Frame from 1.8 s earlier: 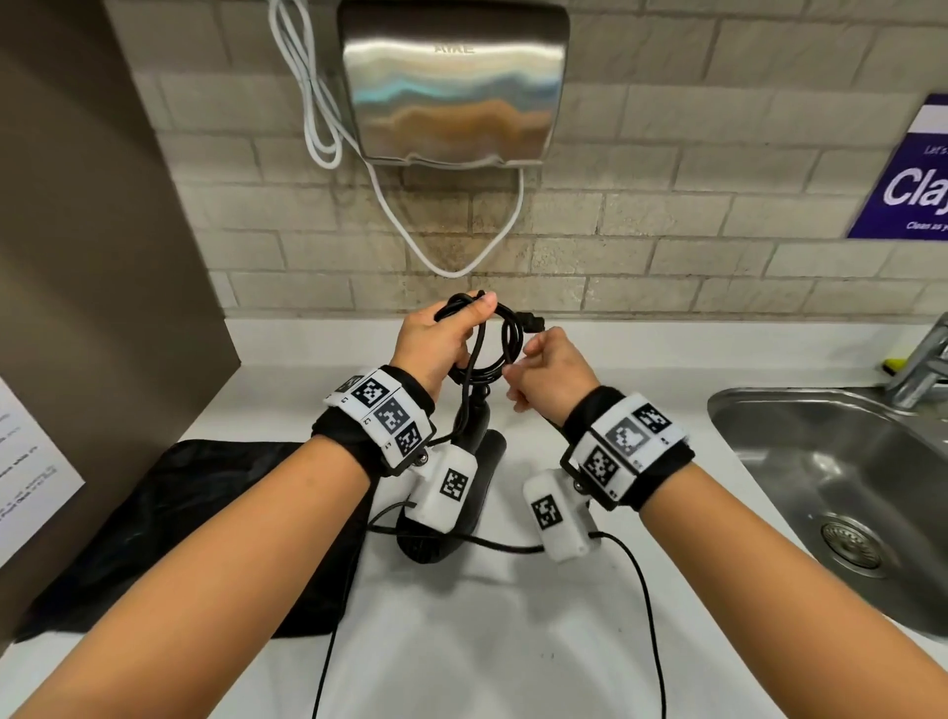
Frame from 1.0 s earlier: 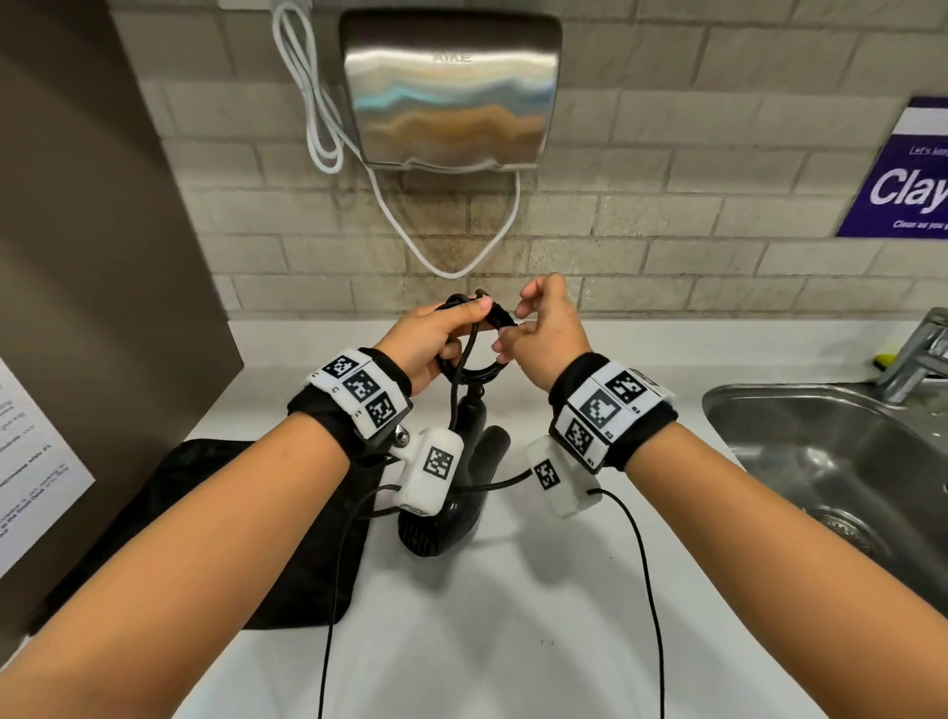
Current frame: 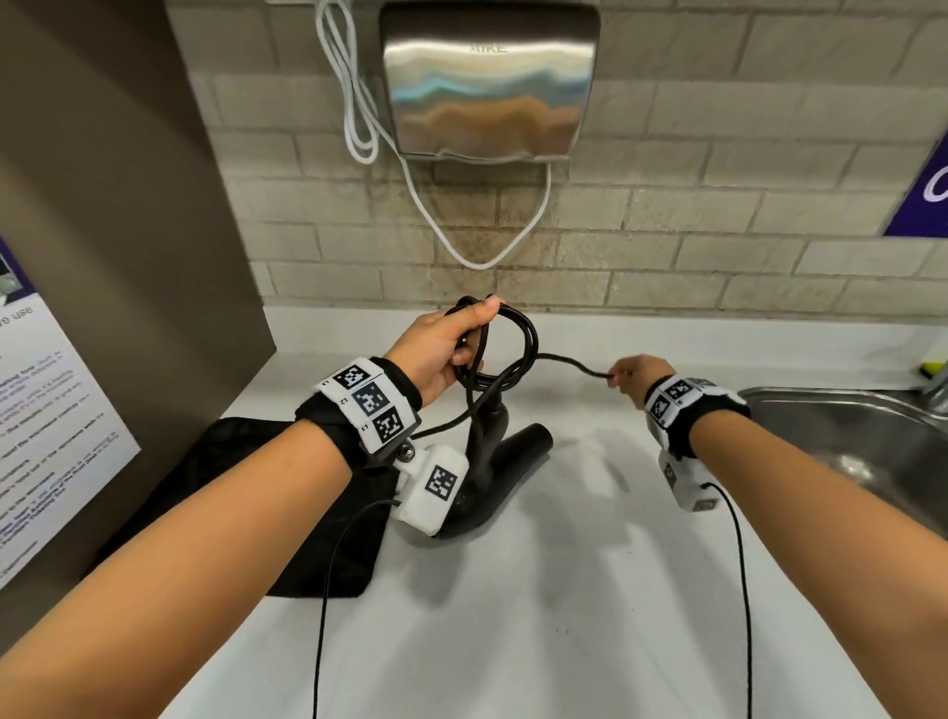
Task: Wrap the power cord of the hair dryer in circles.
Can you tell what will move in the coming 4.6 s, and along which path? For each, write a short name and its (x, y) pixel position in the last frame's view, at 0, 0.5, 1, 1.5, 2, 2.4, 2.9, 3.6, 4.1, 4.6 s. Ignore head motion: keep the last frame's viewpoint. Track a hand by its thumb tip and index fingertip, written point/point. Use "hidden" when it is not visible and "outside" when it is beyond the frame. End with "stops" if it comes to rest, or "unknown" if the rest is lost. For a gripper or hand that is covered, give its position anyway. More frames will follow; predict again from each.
black hair dryer with power cord: (487, 433) (501, 435) (475, 437) (484, 430) (495, 426) (500, 426) (505, 424) (492, 419) (489, 419) (479, 402)
left hand: (494, 303)/(498, 311) (513, 301)/(509, 309) (474, 297)/(473, 305) (488, 290)/(487, 302) (516, 296)/(505, 316) (517, 295)/(511, 314) (517, 290)/(511, 311) (493, 286)/(492, 306) (496, 289)/(490, 300) (488, 280)/(478, 286)
right hand: (613, 380)/(607, 384) (527, 378)/(517, 370) (635, 354)/(624, 356) (507, 369)/(500, 380) (581, 341)/(578, 359) (591, 378)/(594, 380) (527, 344)/(510, 340) (587, 312)/(574, 322) (572, 375)/(562, 360) (558, 333)/(534, 310)

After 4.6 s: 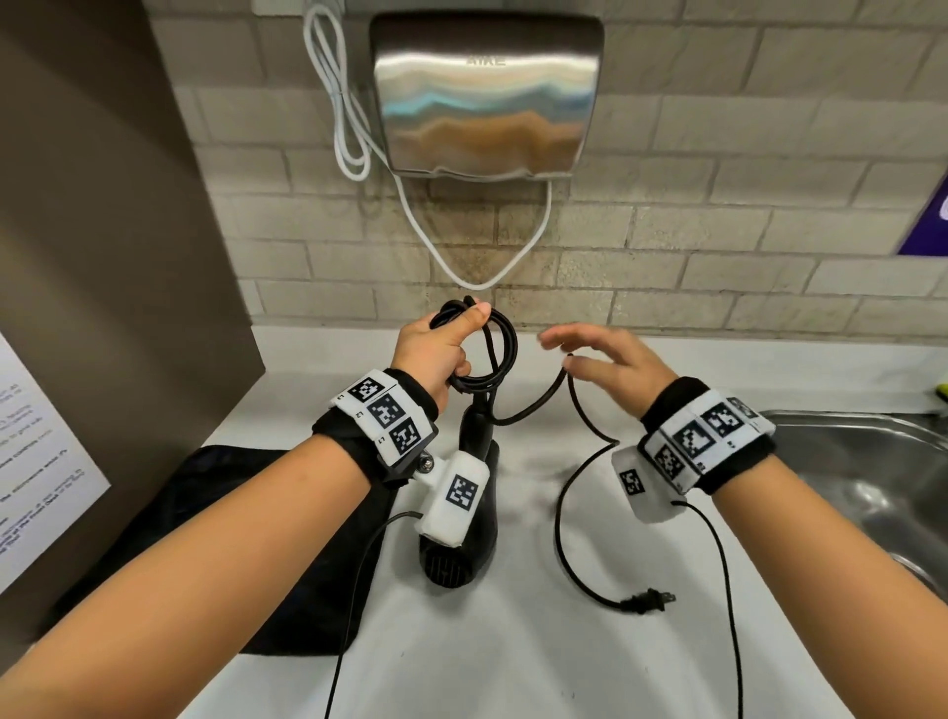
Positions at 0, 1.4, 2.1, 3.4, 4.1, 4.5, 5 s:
black hair dryer with power cord: (476, 442) (488, 450) (496, 456) (494, 449) (498, 447) (500, 453) (500, 455)
left hand: (486, 308)/(475, 315) (520, 326)/(532, 326) (540, 341)/(564, 326) (526, 311)/(524, 311) (515, 319)/(522, 312) (528, 321)/(533, 315) (521, 316)/(529, 321)
right hand: (562, 367)/(536, 341) (557, 332)/(556, 349) (550, 272)/(560, 273) (523, 421)/(521, 413) (637, 363)/(625, 359) (642, 466)/(644, 449) (649, 448)/(650, 435)

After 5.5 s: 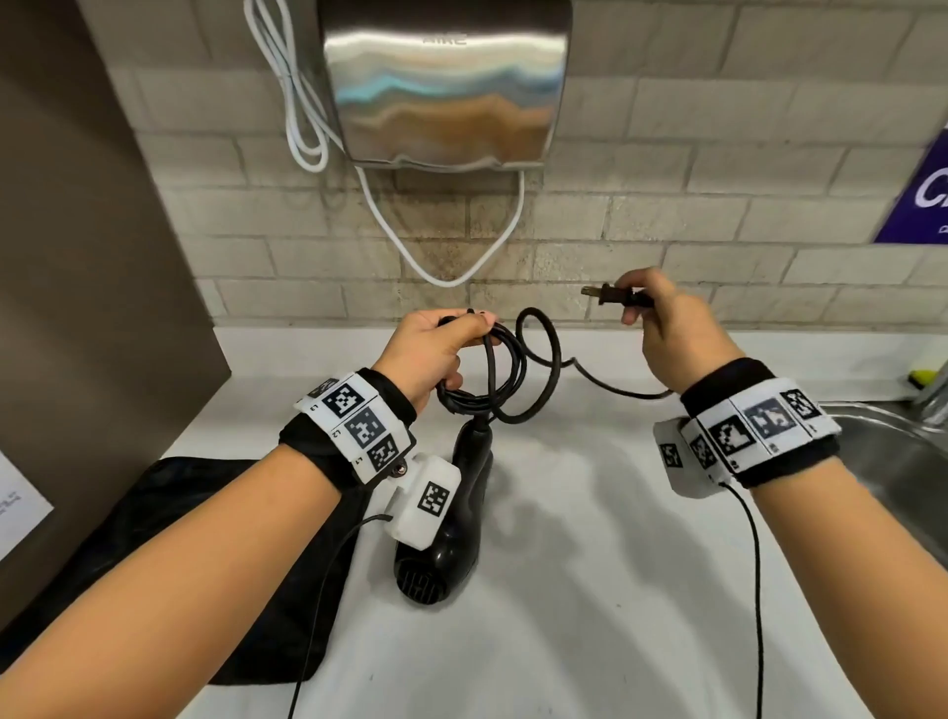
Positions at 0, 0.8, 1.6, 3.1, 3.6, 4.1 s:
black hair dryer with power cord: (471, 457) (462, 463) (476, 466) (466, 467) (467, 473) (464, 482)
left hand: (483, 319)/(495, 325) (475, 317)/(488, 322) (491, 321)/(508, 331) (462, 325)/(477, 338) (455, 321)/(475, 333) (453, 329)/(471, 348)
right hand: (659, 314)/(618, 286) (524, 374)/(531, 377) (498, 370)/(505, 351) (519, 446)/(510, 411) (497, 416)/(489, 416) (580, 442)/(570, 424)

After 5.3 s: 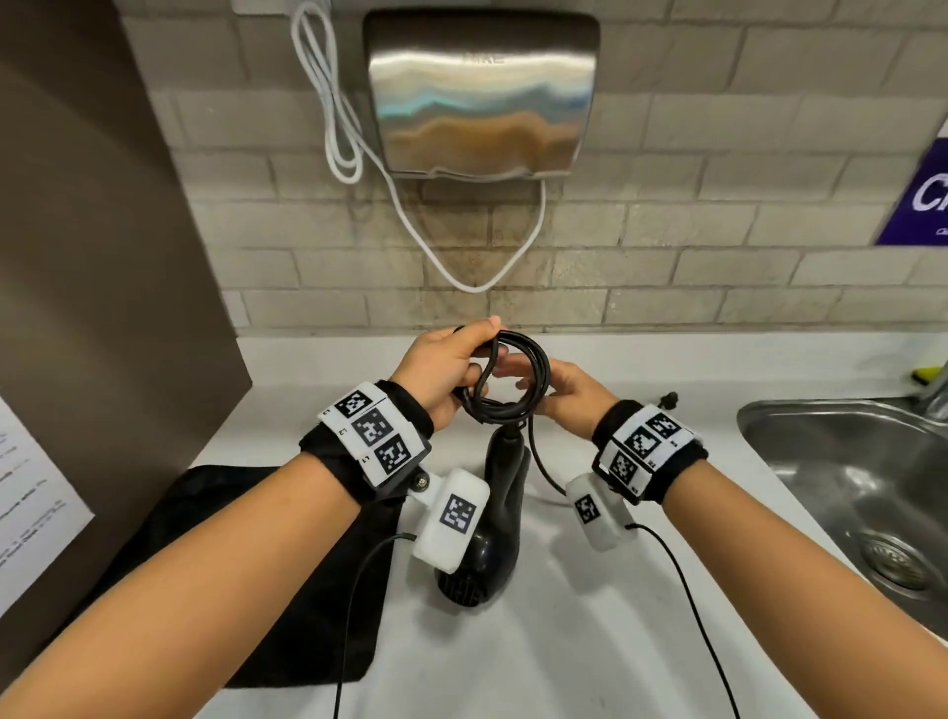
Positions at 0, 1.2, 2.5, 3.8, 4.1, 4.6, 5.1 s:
black hair dryer with power cord: (505, 465) (500, 456) (506, 454) (502, 451) (492, 446) stops
left hand: (495, 317)/(505, 331) (498, 322)/(516, 325) (515, 313)/(528, 311) (513, 310)/(518, 320) (481, 301)/(489, 312) (470, 299)/(477, 313) (471, 306)/(479, 319)
right hand: (523, 405)/(495, 369) (560, 388)/(557, 399) (561, 284)/(559, 324) (505, 371)/(507, 389) (592, 449)/(582, 460) (557, 357)/(542, 369) (630, 476)/(622, 441)

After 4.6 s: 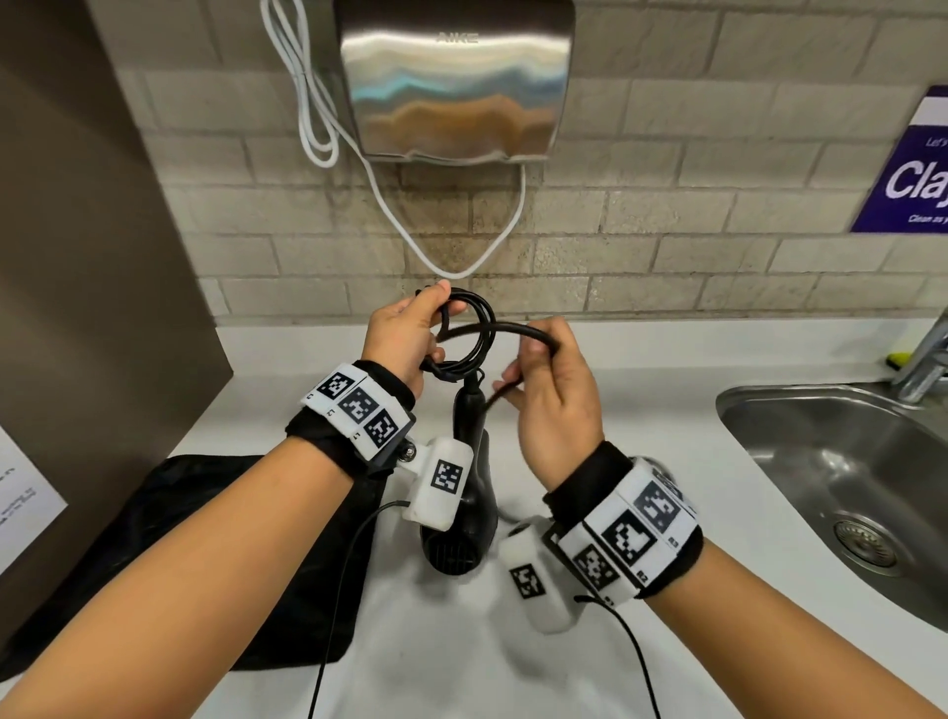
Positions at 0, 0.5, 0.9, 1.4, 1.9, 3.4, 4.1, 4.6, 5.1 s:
left hand: (443, 282)/(451, 296) (445, 288)/(452, 302) (455, 289)/(463, 305) (457, 289)/(469, 303) (470, 289)/(483, 305) (446, 306)/(461, 320) (438, 301)/(456, 320) (436, 299)/(448, 320) (442, 299)/(461, 317)
right hand: (526, 336)/(510, 347) (607, 458)/(601, 425) (641, 449)/(647, 445) (565, 335)/(562, 330) (492, 345)/(525, 342) (574, 363)/(578, 374) (481, 384)/(455, 344) (476, 386)/(450, 373) (445, 373)/(432, 357)

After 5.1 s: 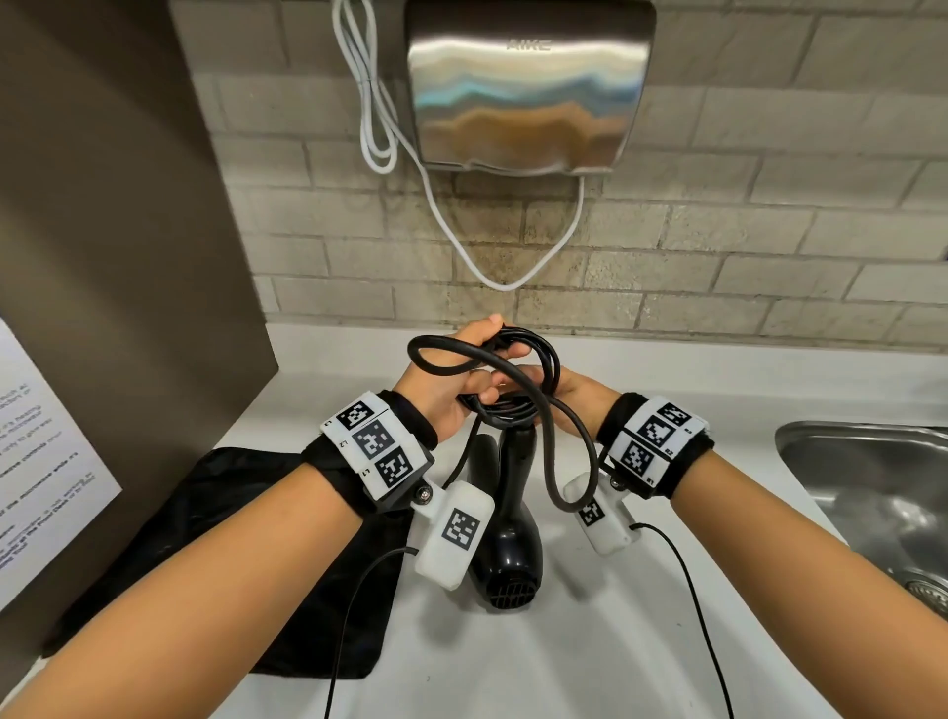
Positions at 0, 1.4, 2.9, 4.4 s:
black hair dryer with power cord: (515, 465) (499, 455) (496, 472) (484, 464)
left hand: (497, 318)/(516, 337) (477, 305)/(493, 324) (482, 320)/(491, 341) (494, 334)/(504, 337)
right hand: (492, 392)/(480, 376) (535, 426)/(505, 392) (532, 366)/(518, 371) (514, 341)/(522, 345)

